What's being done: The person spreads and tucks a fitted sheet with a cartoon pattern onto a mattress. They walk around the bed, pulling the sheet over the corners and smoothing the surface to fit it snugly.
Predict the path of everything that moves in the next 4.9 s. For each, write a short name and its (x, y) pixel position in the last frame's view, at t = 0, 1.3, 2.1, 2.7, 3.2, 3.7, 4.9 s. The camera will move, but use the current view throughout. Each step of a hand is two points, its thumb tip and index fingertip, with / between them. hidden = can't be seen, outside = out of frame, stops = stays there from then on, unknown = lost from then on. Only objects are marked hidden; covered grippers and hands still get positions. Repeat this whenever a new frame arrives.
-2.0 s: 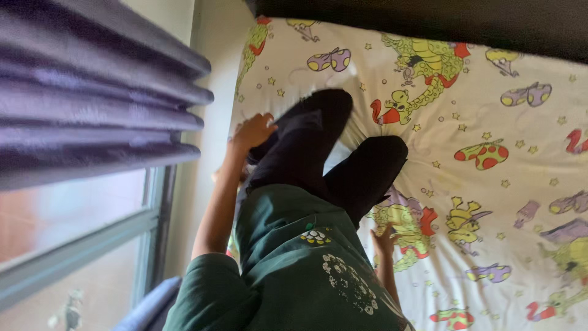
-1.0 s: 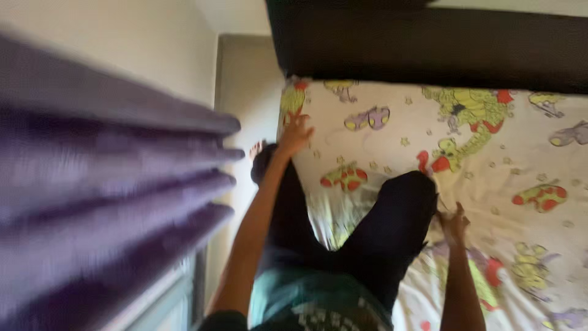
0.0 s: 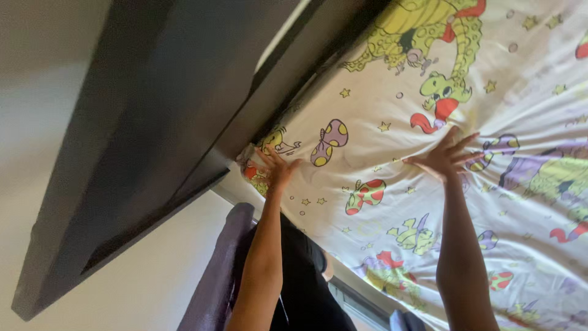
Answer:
white cartoon-print bed sheet: (478, 184) (478, 184) (416, 198) (402, 184) (386, 167) (364, 198) (364, 166)
left hand: (303, 159)/(266, 145) (306, 161)/(270, 138) (278, 172)/(254, 155) (273, 169)/(256, 148) (248, 152)/(261, 139) (253, 190)/(245, 181) (245, 186)/(244, 165)
right hand: (405, 157)/(461, 124) (405, 164)/(462, 130) (408, 157)/(461, 130) (310, 178)/(311, 167) (315, 176)/(313, 164) (313, 187)/(306, 181) (266, 202)/(272, 204)

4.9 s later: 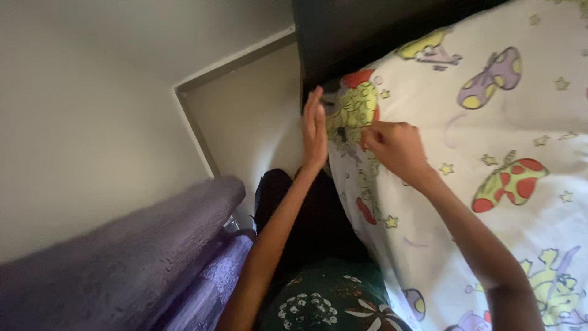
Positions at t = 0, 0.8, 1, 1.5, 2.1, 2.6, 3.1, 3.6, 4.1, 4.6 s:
white cartoon-print bed sheet: (478, 161) (479, 167) (476, 166) (474, 171) (474, 167) (491, 165) (477, 190) (475, 209) (467, 224) (484, 232)
left hand: (320, 109)/(321, 90) (321, 121)/(318, 110) (304, 118)/(320, 116) (287, 111)/(289, 107) (317, 119)/(329, 104) (354, 109)/(376, 111) (359, 120)/(372, 121) (343, 111)/(357, 119) (332, 130)/(348, 125) (347, 137)/(358, 133)
right hand: (365, 132)/(367, 143) (365, 128)/(375, 141) (365, 128)/(372, 136) (365, 128)/(376, 142) (363, 130)/(365, 140) (363, 128)/(371, 140) (310, 215)/(309, 199) (352, 198)/(358, 181) (371, 204)/(384, 189) (338, 203)/(356, 184)

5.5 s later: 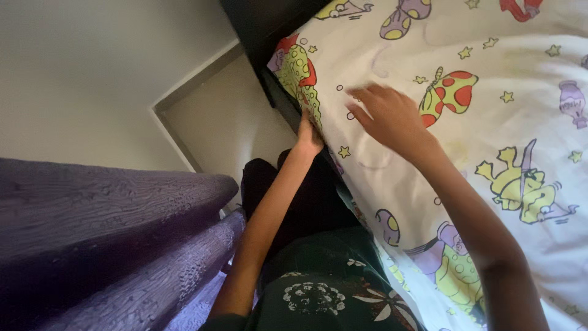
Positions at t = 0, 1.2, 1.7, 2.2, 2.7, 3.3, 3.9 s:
white cartoon-print bed sheet: (459, 147) (457, 132) (462, 192) stops
left hand: (305, 106)/(322, 108) (255, 111)/(268, 106) (288, 118)/(288, 107) (402, 113)/(398, 87) (387, 175)/(385, 148) outside outside
right hand: (349, 106)/(349, 91) (283, 107)/(278, 86) (375, 131)/(363, 112) (475, 252)/(472, 228) (471, 247)/(468, 219) outside outside

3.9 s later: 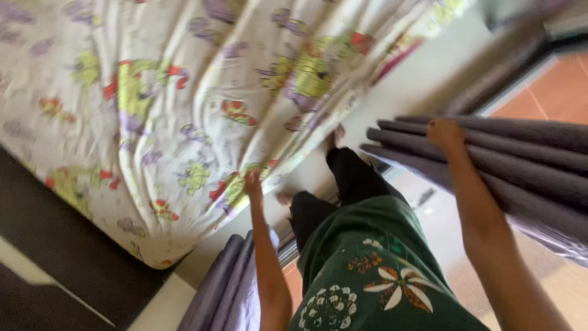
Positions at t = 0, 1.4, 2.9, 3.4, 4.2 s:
left hand: (258, 169)/(257, 161) outside outside outside outside
right hand: (424, 126)/(429, 127) outside outside outside outside

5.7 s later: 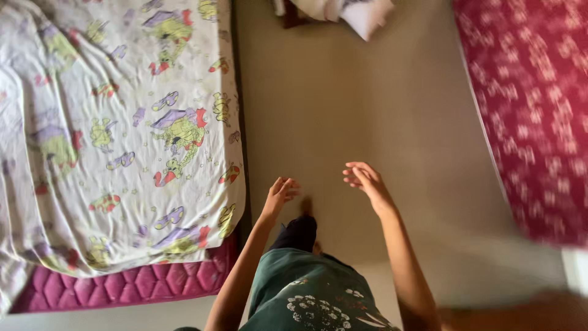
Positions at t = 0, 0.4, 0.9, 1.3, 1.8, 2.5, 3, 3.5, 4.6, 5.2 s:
white cartoon-print bed sheet: (110, 138) (110, 138) (110, 138) (110, 138) (110, 138) (179, 21) (198, 24) (199, 42) (202, 50) (201, 53)
left hand: (289, 182)/(294, 184) (291, 99)/(295, 103) (267, 25)/(272, 28) outside (205, 8)/(203, 14) (203, 28)/(195, 30) (202, 29)/(199, 31) (203, 34)/(198, 34) (229, 87)/(222, 87) (232, 96)/(233, 99)
right hand: (356, 168)/(348, 166) (354, 85)/(347, 89) outside outside outside outside outside outside outside outside/(226, 5)

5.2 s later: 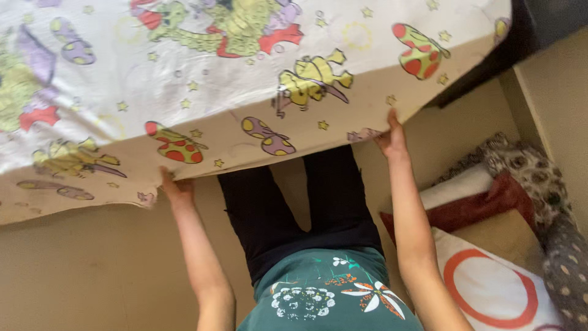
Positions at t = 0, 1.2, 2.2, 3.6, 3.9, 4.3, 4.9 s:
white cartoon-print bed sheet: (230, 83) (243, 60) (236, 55) (240, 55) (239, 51) (241, 51) (244, 45)
left hand: (156, 163)/(169, 161) (352, 115)/(348, 97) (357, 109)/(352, 95) (376, 112)/(362, 93) stops
right hand: (393, 112)/(381, 108) (397, 98)/(397, 84) (406, 67)/(388, 80) (427, 74)/(420, 83) (448, 66)/(433, 69) (431, 98)/(430, 102) (458, 78)/(441, 73)

